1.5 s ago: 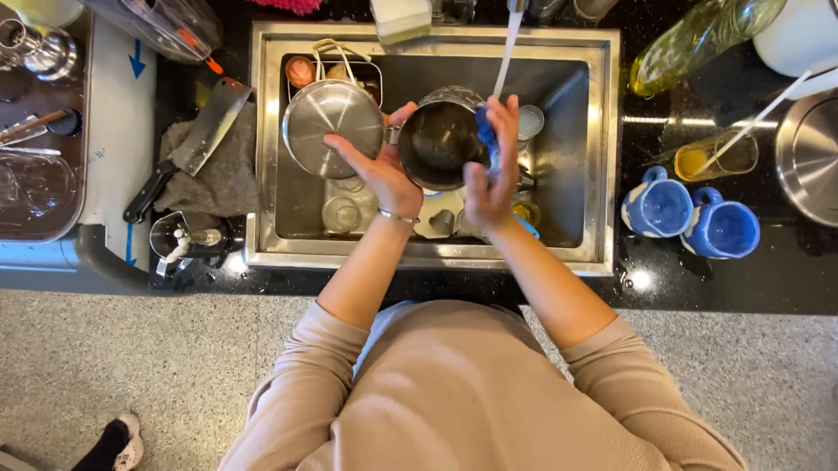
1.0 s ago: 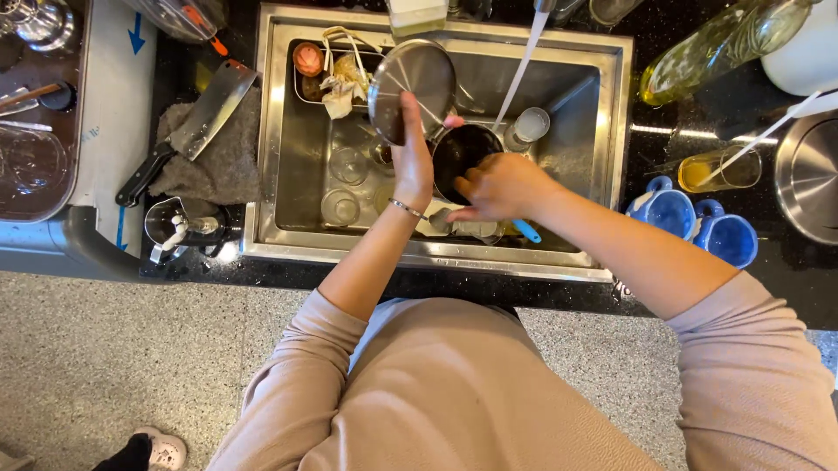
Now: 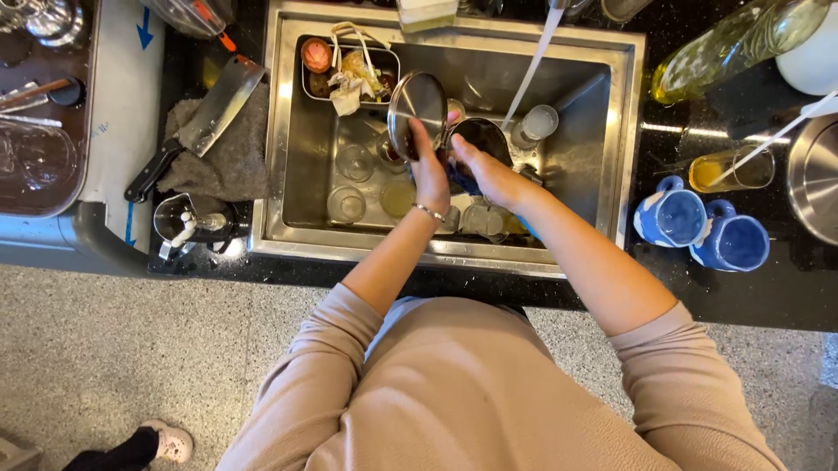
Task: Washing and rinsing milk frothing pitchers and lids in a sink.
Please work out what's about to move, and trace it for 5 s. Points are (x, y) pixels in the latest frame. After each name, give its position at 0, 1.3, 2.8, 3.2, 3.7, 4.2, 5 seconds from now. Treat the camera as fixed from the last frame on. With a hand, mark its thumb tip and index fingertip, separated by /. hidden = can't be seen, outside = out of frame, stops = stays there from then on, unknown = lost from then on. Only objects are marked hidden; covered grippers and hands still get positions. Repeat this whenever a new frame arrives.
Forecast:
steel pitcher with hinged lid: (474, 147) (455, 146) (423, 163) (426, 183) (463, 169) (444, 169) (412, 226)
blue scrubbing cloth: (457, 162) hidden (434, 182) (447, 149) hidden hidden (431, 137)
left hand: (412, 124)/(426, 114) (448, 164)/(450, 148) (369, 147)/(398, 144) (351, 149)/(391, 147) (323, 111)/(369, 133) (335, 128)/(364, 137) (351, 187)/(376, 170)
right hand: (459, 142)/(450, 172) (463, 155)/(452, 156) (421, 182)/(433, 181) (469, 146)/(450, 134) (498, 118)/(462, 117) (500, 106)/(465, 119) (413, 151)/(426, 150)

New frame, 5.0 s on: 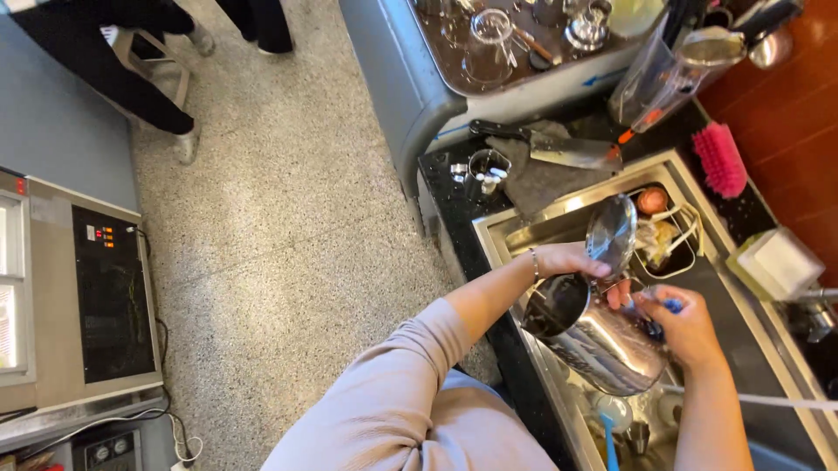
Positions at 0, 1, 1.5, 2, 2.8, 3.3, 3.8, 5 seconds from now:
steel pitcher with hinged lid: (596, 335) (613, 310) (605, 327) (604, 304) (630, 312) (623, 314) (620, 303) (653, 322)
blue scrubbing cloth: (665, 309) (662, 332) (661, 304) (642, 340) (691, 348) (650, 316) (649, 315) (752, 293)
white tape label: hidden (600, 194) (654, 221) hidden hidden (666, 206) (669, 211) (713, 248)
left hand: (606, 268)/(621, 279) (616, 247)/(616, 254) (644, 262)/(638, 251) (622, 228)/(598, 259) (659, 239)/(646, 254) (662, 246)/(647, 257) (654, 217)/(662, 219) (679, 230)/(706, 257)
right hand: (640, 298)/(648, 309) (630, 314)/(650, 335) (692, 283)/(690, 287) (652, 332)/(656, 327) (707, 345)/(686, 332) (649, 314)/(659, 312) (657, 311)/(642, 307) (736, 297)/(810, 281)

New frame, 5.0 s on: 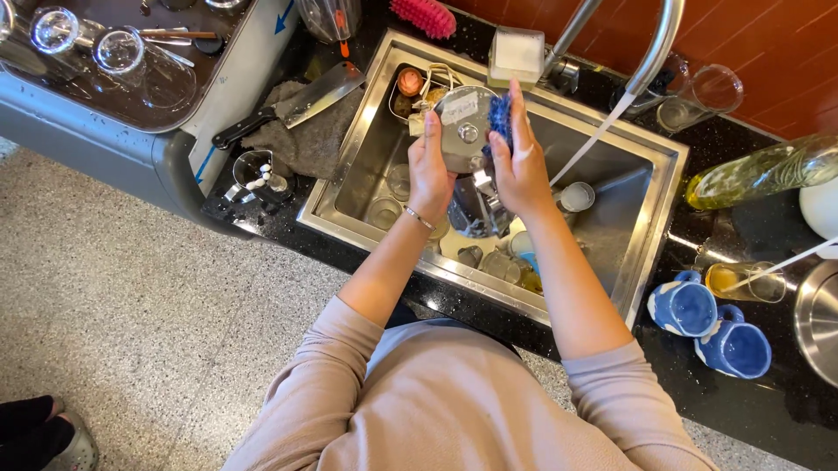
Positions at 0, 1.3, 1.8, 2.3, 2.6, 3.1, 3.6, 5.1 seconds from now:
steel pitcher with hinged lid: (477, 194) (492, 162) (484, 169) (488, 186) (522, 165) (483, 180) (483, 199) (490, 201)
blue scrubbing cloth: (500, 120) (545, 135) hidden hidden hidden hidden (522, 130) (543, 153)
white tape label: (460, 109) (457, 68) (435, 72) hidden hidden hidden hidden hidden
left hand: (428, 116)/(464, 118) (418, 69)/(448, 59) (410, 50)/(438, 55) (394, 52)/(421, 84) (400, 72)/(443, 86) (424, 143)/(419, 135) (448, 165)/(443, 164) (451, 154)/(477, 168)
right hand: (496, 132)/(518, 82) (522, 179)/(522, 160) (525, 177)/(518, 163) (529, 202)/(486, 197) (559, 187)/(510, 172) (542, 193)/(520, 175) (547, 159)/(512, 141) (541, 185)/(535, 165)

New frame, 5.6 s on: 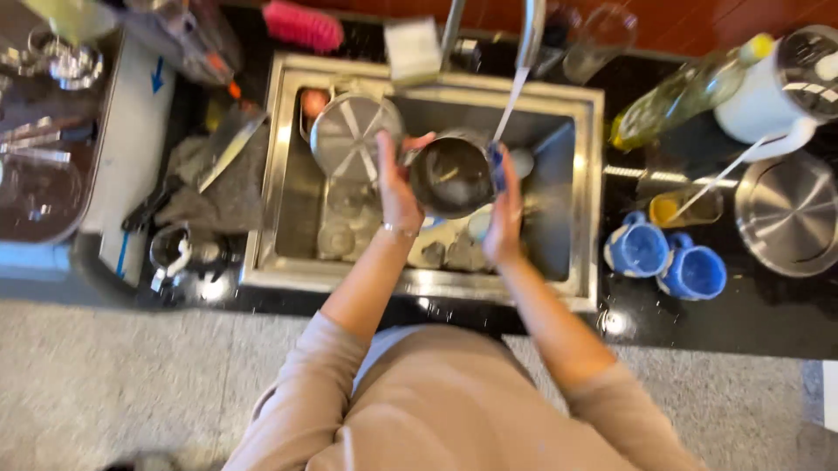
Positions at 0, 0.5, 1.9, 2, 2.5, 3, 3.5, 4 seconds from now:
steel pitcher with hinged lid: (453, 174) (391, 205) (491, 155) (478, 172) (503, 173) (556, 169) (527, 140) (477, 143)
blue scrubbing cloth: (496, 167) (440, 163) (438, 38) stops
left hand: (388, 145)/(427, 147) (330, 172)/(358, 175) (513, 110)/(511, 107) (495, 116)/(490, 108) (508, 151)/(501, 154) (515, 96)/(531, 108) (459, 89)/(487, 95) (407, 112)/(436, 115)
right hand: (501, 195)/(498, 156) (456, 152)/(460, 149) (521, 99)/(557, 71) (477, 93)/(512, 56) (504, 116)/(529, 100) (572, 172)/(604, 148) (543, 139)/(553, 122) (475, 108)/(468, 115)

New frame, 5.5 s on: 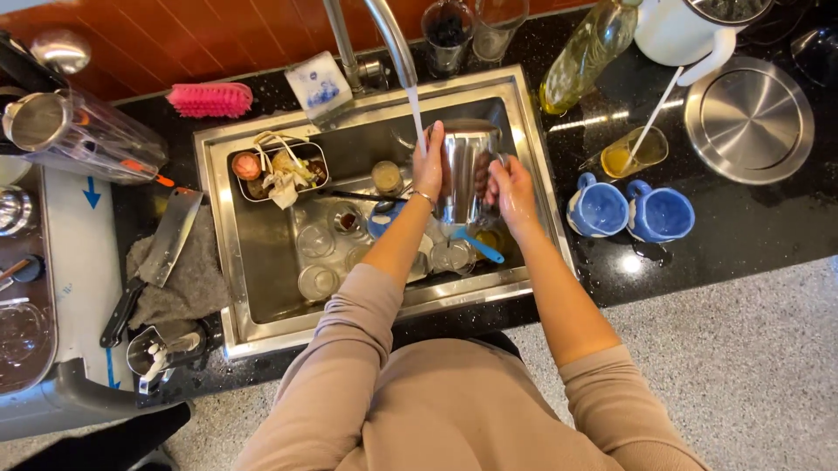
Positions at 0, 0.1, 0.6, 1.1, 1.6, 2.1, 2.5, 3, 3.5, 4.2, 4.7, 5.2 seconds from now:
steel pitcher with hinged lid: (467, 170) (469, 167) (423, 172) (387, 162) (484, 124) (457, 151) (411, 176) (409, 166) (461, 172) (456, 196) (410, 184) (436, 185)
left hand: (438, 126)/(443, 126) (441, 127)/(441, 123) (414, 161)/(394, 136) (343, 158)/(339, 143) (447, 93)/(458, 103) (395, 144)/(406, 157) (374, 189)/(397, 179) (377, 191)/(394, 185) (410, 176)/(424, 178) (421, 193)/(430, 185) (413, 209)/(411, 196) (394, 197)/(371, 159)
right hand: (494, 164)/(492, 170) (497, 158)/(489, 175) (452, 158)/(453, 179) (399, 123)/(414, 147) (550, 134)/(527, 172) (527, 140)/(508, 143) (426, 131)/(425, 131) (428, 112)/(422, 124) (495, 137)/(492, 125) (444, 127)/(445, 128) (404, 173)/(443, 167) (451, 177)/(479, 181)

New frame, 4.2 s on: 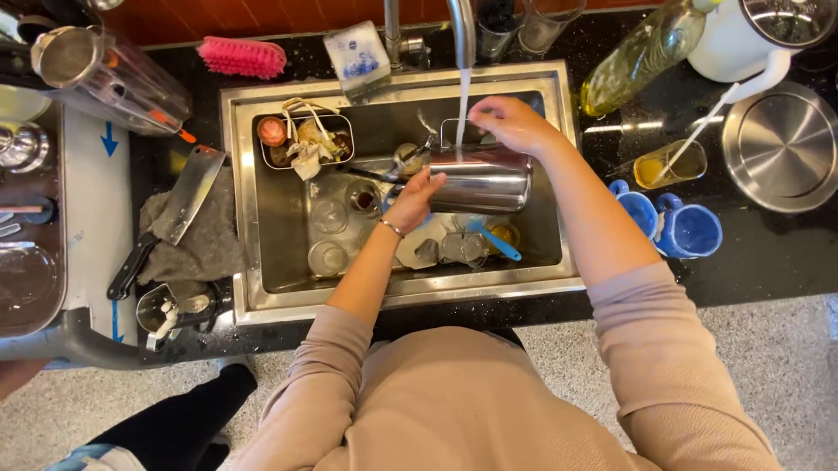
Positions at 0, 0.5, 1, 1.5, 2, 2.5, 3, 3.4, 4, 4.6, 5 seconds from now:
steel pitcher with hinged lid: (478, 181) (433, 165) (459, 167) (473, 153) (478, 158) (481, 155) (476, 161) (469, 163) (457, 174) (497, 154) (471, 160)
white tape label: hidden hidden (430, 160) (447, 142) (450, 151) (457, 146) (455, 158) (383, 122) hidden hidden hidden
left hand: (443, 175)/(451, 167) (433, 191)/(431, 177) (421, 175)/(401, 134) (457, 155)/(445, 126) (460, 166)/(444, 146) (452, 150)/(453, 137) (451, 147)/(449, 140) (371, 126)/(373, 123) (350, 139)/(345, 138) (489, 126)/(485, 110) (452, 145)/(443, 113)
right hand: (476, 108)/(474, 110) (429, 152)/(469, 149) (476, 161)/(504, 167) (499, 153)/(523, 168) (510, 150)/(533, 165) (515, 149)/(535, 165) (511, 151)/(531, 166) (499, 156)/(518, 172) (494, 165)/(511, 182) (543, 148)/(551, 171) (513, 147)/(527, 166)

